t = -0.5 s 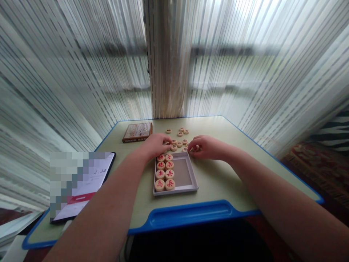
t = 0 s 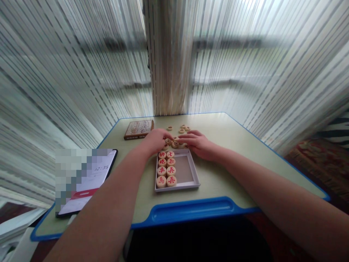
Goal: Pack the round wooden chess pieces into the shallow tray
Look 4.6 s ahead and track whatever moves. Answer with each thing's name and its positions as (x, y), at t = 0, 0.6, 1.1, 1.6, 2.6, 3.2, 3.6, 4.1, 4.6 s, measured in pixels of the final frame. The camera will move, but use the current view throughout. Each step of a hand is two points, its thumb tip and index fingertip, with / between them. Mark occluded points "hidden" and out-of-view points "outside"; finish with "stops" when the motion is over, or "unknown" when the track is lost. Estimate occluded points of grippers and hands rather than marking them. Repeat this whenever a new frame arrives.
left hand: (163, 140)/(173, 139) (162, 142)/(173, 139) (162, 143)/(172, 140) (161, 141)/(171, 137) (167, 138)/(172, 137) (172, 139)/(177, 138) (170, 139)/(176, 138) (166, 137)/(172, 138) (167, 137)/(173, 138)
right hand: (189, 143)/(177, 143) (190, 141)/(184, 142) (187, 146)/(186, 146) (187, 144)/(184, 141) (192, 138)/(189, 137) (196, 135)/(191, 135) (192, 139)/(189, 136) (189, 140)/(189, 140) (186, 146)/(185, 143)

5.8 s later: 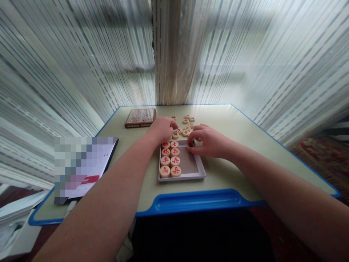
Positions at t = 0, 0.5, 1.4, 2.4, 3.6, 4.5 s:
left hand: (171, 128)/(177, 129) (167, 125)/(174, 124) (177, 119)/(178, 121) (176, 125)/(176, 121) (193, 132)/(191, 122) (193, 136)/(189, 128)
right hand: (191, 148)/(189, 147) (193, 132)/(192, 134) (197, 123)/(195, 120) (196, 127)/(193, 127) (192, 130)/(189, 126) (196, 120)/(197, 125)

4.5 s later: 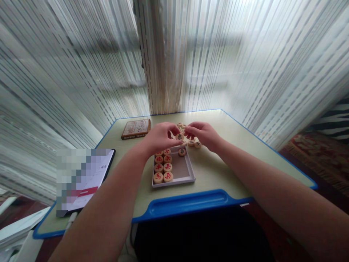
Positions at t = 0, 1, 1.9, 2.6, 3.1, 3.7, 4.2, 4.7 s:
round wooden chess piece with black character: (179, 137) (182, 160) stops
left hand: (182, 142)/(179, 136) (182, 161)/(182, 161) (182, 157)/(180, 156) (180, 153)/(180, 154) (180, 142)/(179, 143) (159, 143)/(163, 141) (165, 138)/(171, 137) (168, 135)/(174, 135)
right hand: (184, 128)/(186, 132) (184, 130)/(186, 136) (193, 122)/(193, 130) (196, 123)/(194, 129) (200, 136)/(201, 136) (187, 135)/(187, 132) (183, 135)/(181, 133) (190, 132)/(190, 131)

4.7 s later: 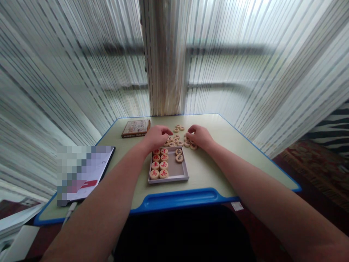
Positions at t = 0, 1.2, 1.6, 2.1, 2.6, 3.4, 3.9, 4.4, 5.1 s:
round wooden chess piece with black character: (189, 135) (178, 132) (178, 136) (178, 150) stops
left hand: (166, 135)/(172, 135) (179, 138)/(177, 131) (180, 140)/(178, 134) (179, 153)/(178, 148) (180, 154)/(179, 148) (182, 153)/(181, 150) (178, 152)/(176, 149) stops
right hand: (187, 134)/(188, 132) (179, 133)/(181, 132) (182, 128)/(184, 130) (184, 126)/(186, 129) (185, 125)/(187, 128) (185, 124)/(187, 128) (186, 123)/(189, 126) (182, 134)/(183, 136) (183, 146)/(180, 144)

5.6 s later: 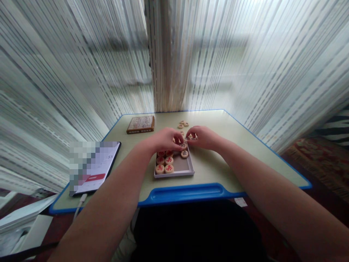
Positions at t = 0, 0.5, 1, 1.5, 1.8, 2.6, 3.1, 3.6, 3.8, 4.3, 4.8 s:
round wooden chess piece with black character: hidden (187, 135) (185, 130) (185, 130) (184, 130) (184, 144) (185, 151) stops
left hand: (184, 149)/(183, 145) (182, 136)/(180, 134) (183, 134)/(180, 129) (183, 134)/(181, 131) (185, 133)/(183, 129) (187, 148)/(184, 142) (187, 157)/(184, 150) (188, 158)/(183, 150) (185, 156)/(181, 149) (179, 154)/(179, 150) (180, 145)/(178, 144)
right hand: (187, 141)/(187, 138) (185, 136)/(187, 134) (183, 134)/(188, 129) (183, 133)/(187, 129) (184, 132)/(187, 128) (194, 118)/(194, 121) (194, 120)/(195, 123) (196, 117)/(197, 122) (194, 120)/(195, 123) stops

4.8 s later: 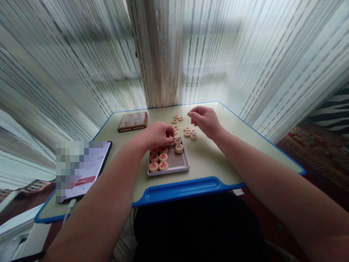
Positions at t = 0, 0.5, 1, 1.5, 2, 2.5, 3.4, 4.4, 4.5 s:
left hand: (174, 141)/(173, 140) (175, 143)/(174, 140) (175, 142)/(177, 138) (175, 142)/(178, 140) (175, 142)/(177, 140) (183, 150)/(177, 143) (177, 125)/(170, 130) (172, 123)/(170, 126) (172, 123)/(170, 126)
right hand: (188, 113)/(189, 116) (188, 113)/(189, 117) (192, 118)/(191, 121) (190, 121)/(188, 122) (197, 126)/(198, 126) (193, 131)/(192, 126) (194, 137)/(192, 130) (191, 132)/(184, 118) (190, 132)/(183, 121)

